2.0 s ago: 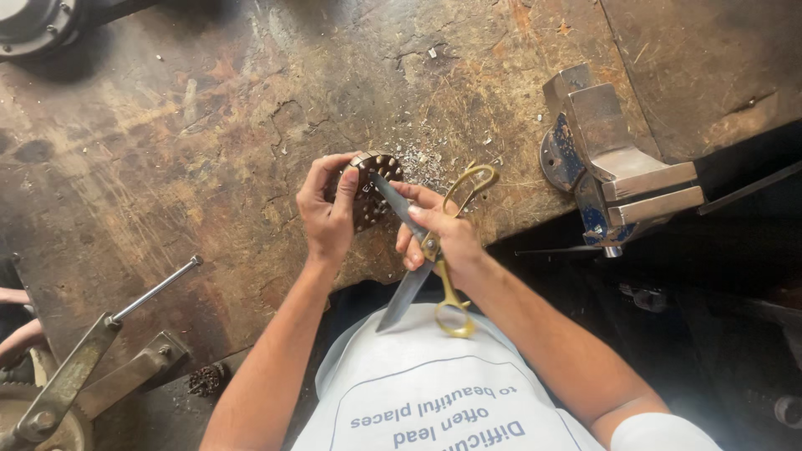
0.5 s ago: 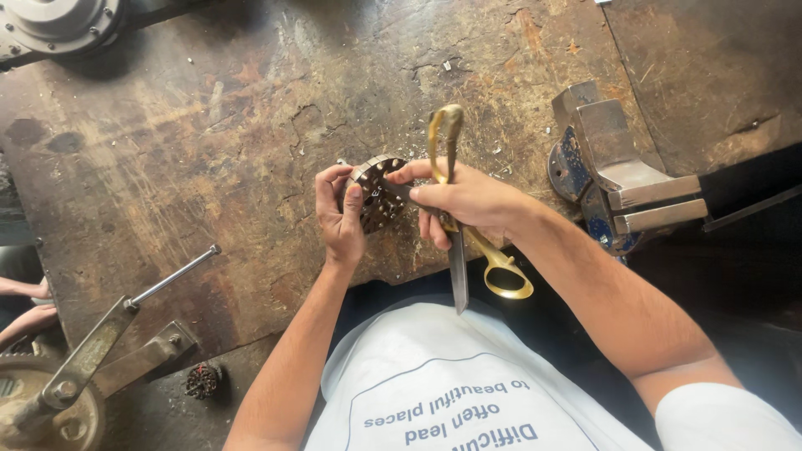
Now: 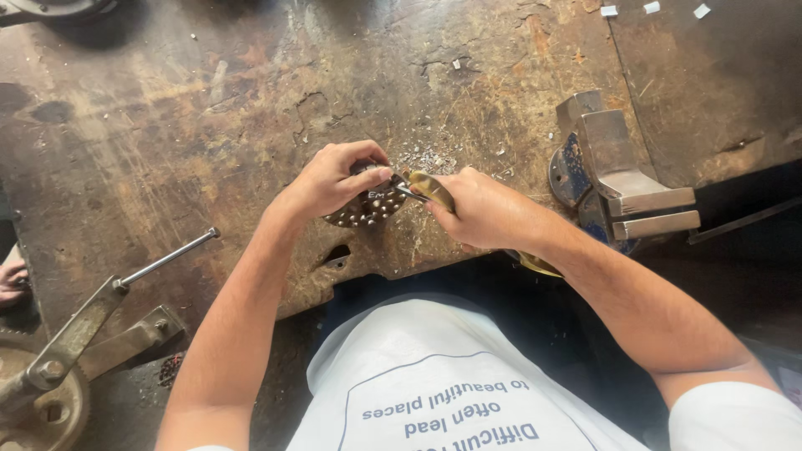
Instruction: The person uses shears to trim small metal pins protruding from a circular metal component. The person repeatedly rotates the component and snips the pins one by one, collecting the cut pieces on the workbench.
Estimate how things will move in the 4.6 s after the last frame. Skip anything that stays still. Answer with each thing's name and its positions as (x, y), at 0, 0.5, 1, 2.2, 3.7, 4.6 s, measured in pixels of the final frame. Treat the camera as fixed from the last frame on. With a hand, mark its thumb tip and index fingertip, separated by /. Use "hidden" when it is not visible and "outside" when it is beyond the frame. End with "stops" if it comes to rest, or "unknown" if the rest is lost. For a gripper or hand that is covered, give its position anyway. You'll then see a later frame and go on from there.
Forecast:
round slotted metal stator with shaft: (366, 197) (362, 198) (368, 197) (373, 191) (383, 181) (378, 177)
large gold-handled shears: (461, 215) (479, 201) (473, 225) (453, 224) (440, 228) (476, 200)
left hand: (385, 173)/(383, 167) (388, 176)/(384, 173) (390, 167)/(388, 165) (409, 167)/(398, 163) (366, 155)/(374, 146) (419, 140)/(407, 142)
right hand: (434, 203)/(433, 208) (438, 191)/(417, 182) (440, 209)/(414, 190) (441, 210)/(417, 188) (423, 194)/(403, 173) (450, 189)/(443, 183)

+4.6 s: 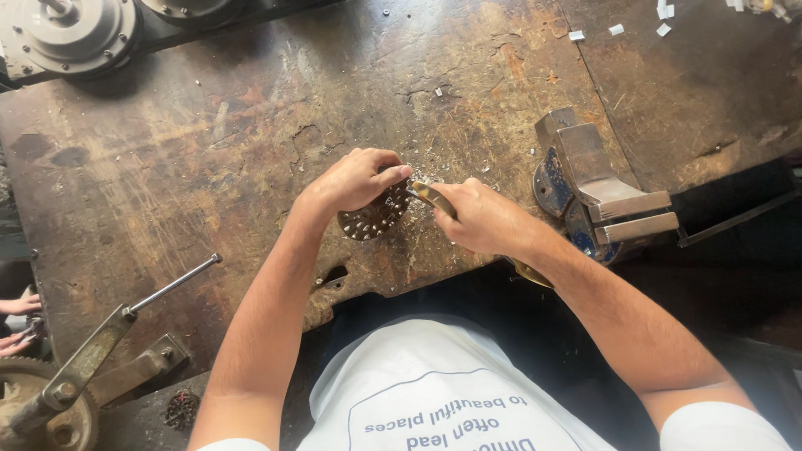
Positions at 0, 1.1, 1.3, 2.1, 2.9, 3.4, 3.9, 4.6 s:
round slotted metal stator with shaft: (373, 205) (380, 196) (381, 202) (385, 199) (387, 199) (391, 197) (386, 201) (387, 205)
large gold-handled shears: (466, 223) (470, 213) (454, 222) (478, 237) (462, 242) (461, 245) (498, 243) (478, 233)
left hand: (410, 169)/(400, 172) (394, 158)/(391, 156) (405, 163)/(402, 163) (366, 202)/(366, 188) (382, 186)/(385, 175) (387, 184)/(387, 172) (398, 178)/(395, 174) (427, 175)/(412, 184)
right hand: (441, 213)/(435, 208) (439, 200)/(429, 192) (442, 216)/(420, 196) (450, 223)/(434, 204) (437, 218)/(419, 203) (442, 212)/(420, 202) (479, 207)/(455, 189) (452, 215)/(437, 202)

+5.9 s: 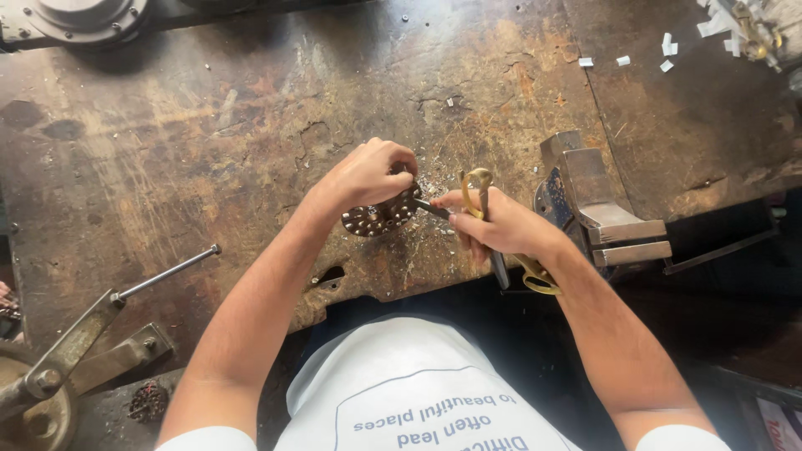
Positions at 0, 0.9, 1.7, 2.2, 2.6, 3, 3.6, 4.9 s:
round slotted metal stator with shaft: (380, 204) (392, 203) (390, 201) (374, 203) (390, 190) (398, 190) (401, 187) (383, 194)
large gold-handled shears: (486, 231) (478, 235) (470, 241) (473, 242) (472, 232) (459, 237) (455, 233) (484, 225)
left hand: (407, 180)/(412, 172) (431, 177)/(418, 183) (428, 180)/(418, 178) (412, 187)/(406, 185) (371, 172)/(376, 164) (396, 165)/(397, 161) (399, 164)/(398, 162) (402, 170)/(408, 161)
right hand: (454, 221)/(435, 206) (456, 223)/(447, 219) (441, 219)/(423, 193) (445, 222)/(423, 207) (444, 210)/(423, 192) (435, 210)/(420, 193) (438, 196)/(418, 181) (453, 210)/(436, 197)

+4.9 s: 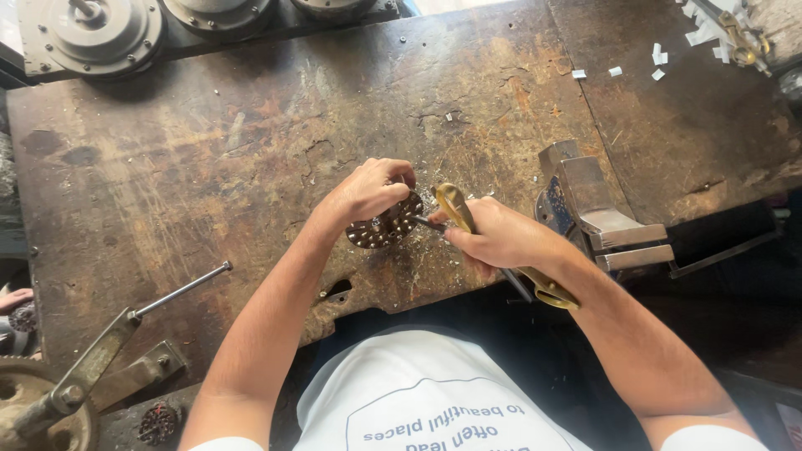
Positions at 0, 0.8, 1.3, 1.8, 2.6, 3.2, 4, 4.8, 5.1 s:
large gold-handled shears: (482, 243) (477, 245) (490, 238) (460, 261) (477, 245) (481, 229) (503, 201) (465, 254) (448, 264)
left hand: (400, 192)/(406, 184) (429, 188)/(418, 189) (410, 179)/(408, 189) (397, 181)/(391, 185) (407, 178)/(401, 181) (413, 182)/(408, 186) (406, 194)/(396, 196) (405, 187)/(402, 188) (398, 187)/(398, 182)
right hand: (451, 229)/(434, 217) (452, 230)/(441, 217) (466, 224)/(450, 209) (451, 230)/(434, 212) (452, 226)/(437, 211) (455, 206)/(439, 195) (460, 196)/(438, 192) (446, 225)/(431, 205) (442, 231)/(425, 213)

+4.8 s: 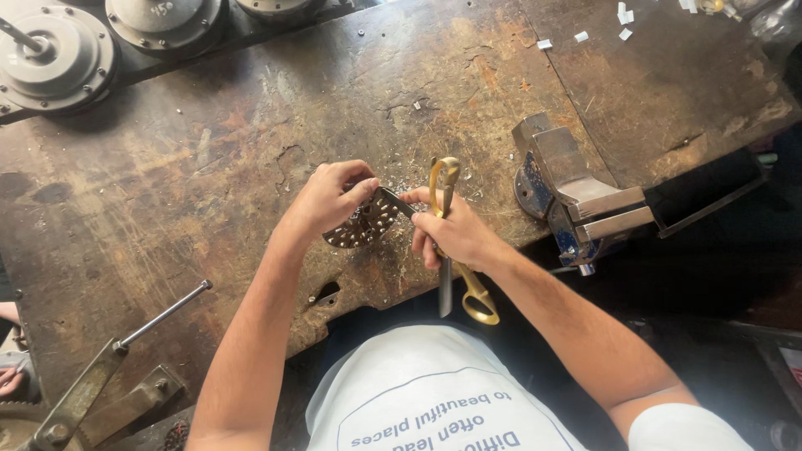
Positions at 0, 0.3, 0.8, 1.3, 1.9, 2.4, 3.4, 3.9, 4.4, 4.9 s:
round slotted metal stator with shaft: (361, 215) (365, 215) (368, 212) (375, 212) (378, 207) (369, 214) (362, 216) (366, 216) (365, 215) (389, 185)
large gold-handled shears: (442, 243) (427, 255) (445, 249) (459, 255) (433, 246) (451, 234) (461, 236) (444, 243) (467, 258) (455, 251)
left hand: (375, 182)/(373, 183) (367, 183)/(367, 178) (357, 184)/(368, 174) (358, 210)/(360, 200) (348, 208)/(362, 203) (379, 186)/(371, 197) (394, 183)/(382, 187) (399, 185)/(389, 187) (395, 182)/(390, 190) (377, 225)/(379, 212)
right hand: (419, 216)/(404, 196) (416, 223)/(399, 206) (437, 219)/(416, 205) (436, 244)/(415, 228) (404, 228)/(387, 214) (423, 220)/(408, 206) (433, 221)/(416, 212) (423, 236)/(411, 216) (429, 248)/(409, 243) (426, 238)/(406, 224)

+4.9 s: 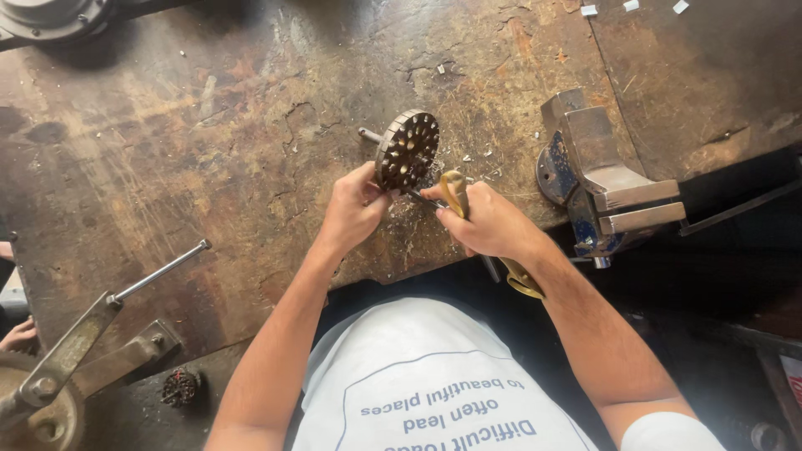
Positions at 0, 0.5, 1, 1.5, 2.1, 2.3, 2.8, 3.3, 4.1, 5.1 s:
round slotted metal stator with shaft: (407, 152) (389, 164) (400, 159) (395, 160) (398, 161) (399, 160) (398, 162) (402, 156) (403, 158) (391, 187)
large gold-handled shears: (471, 228) (476, 216) (483, 212) (477, 214) (457, 214) (450, 214) (440, 229) (472, 214) (491, 188) (465, 219)
left hand: (391, 193)/(394, 180) (377, 179)/(373, 161) (393, 173)/(387, 165) (389, 175)/(383, 165) (394, 167)/(390, 145) (395, 166)/(392, 147) (390, 170)/(384, 157) (405, 149)/(398, 132) (421, 149)/(420, 129) (409, 174)/(409, 149)
right hand: (443, 211)/(422, 195) (444, 204)/(425, 183) (459, 194)/(441, 168) (456, 197)/(439, 174) (432, 189)/(416, 162) (427, 186)/(414, 162) (427, 197)/(408, 176) (449, 189)/(431, 161) (471, 159)/(450, 145) (445, 192)/(432, 171)

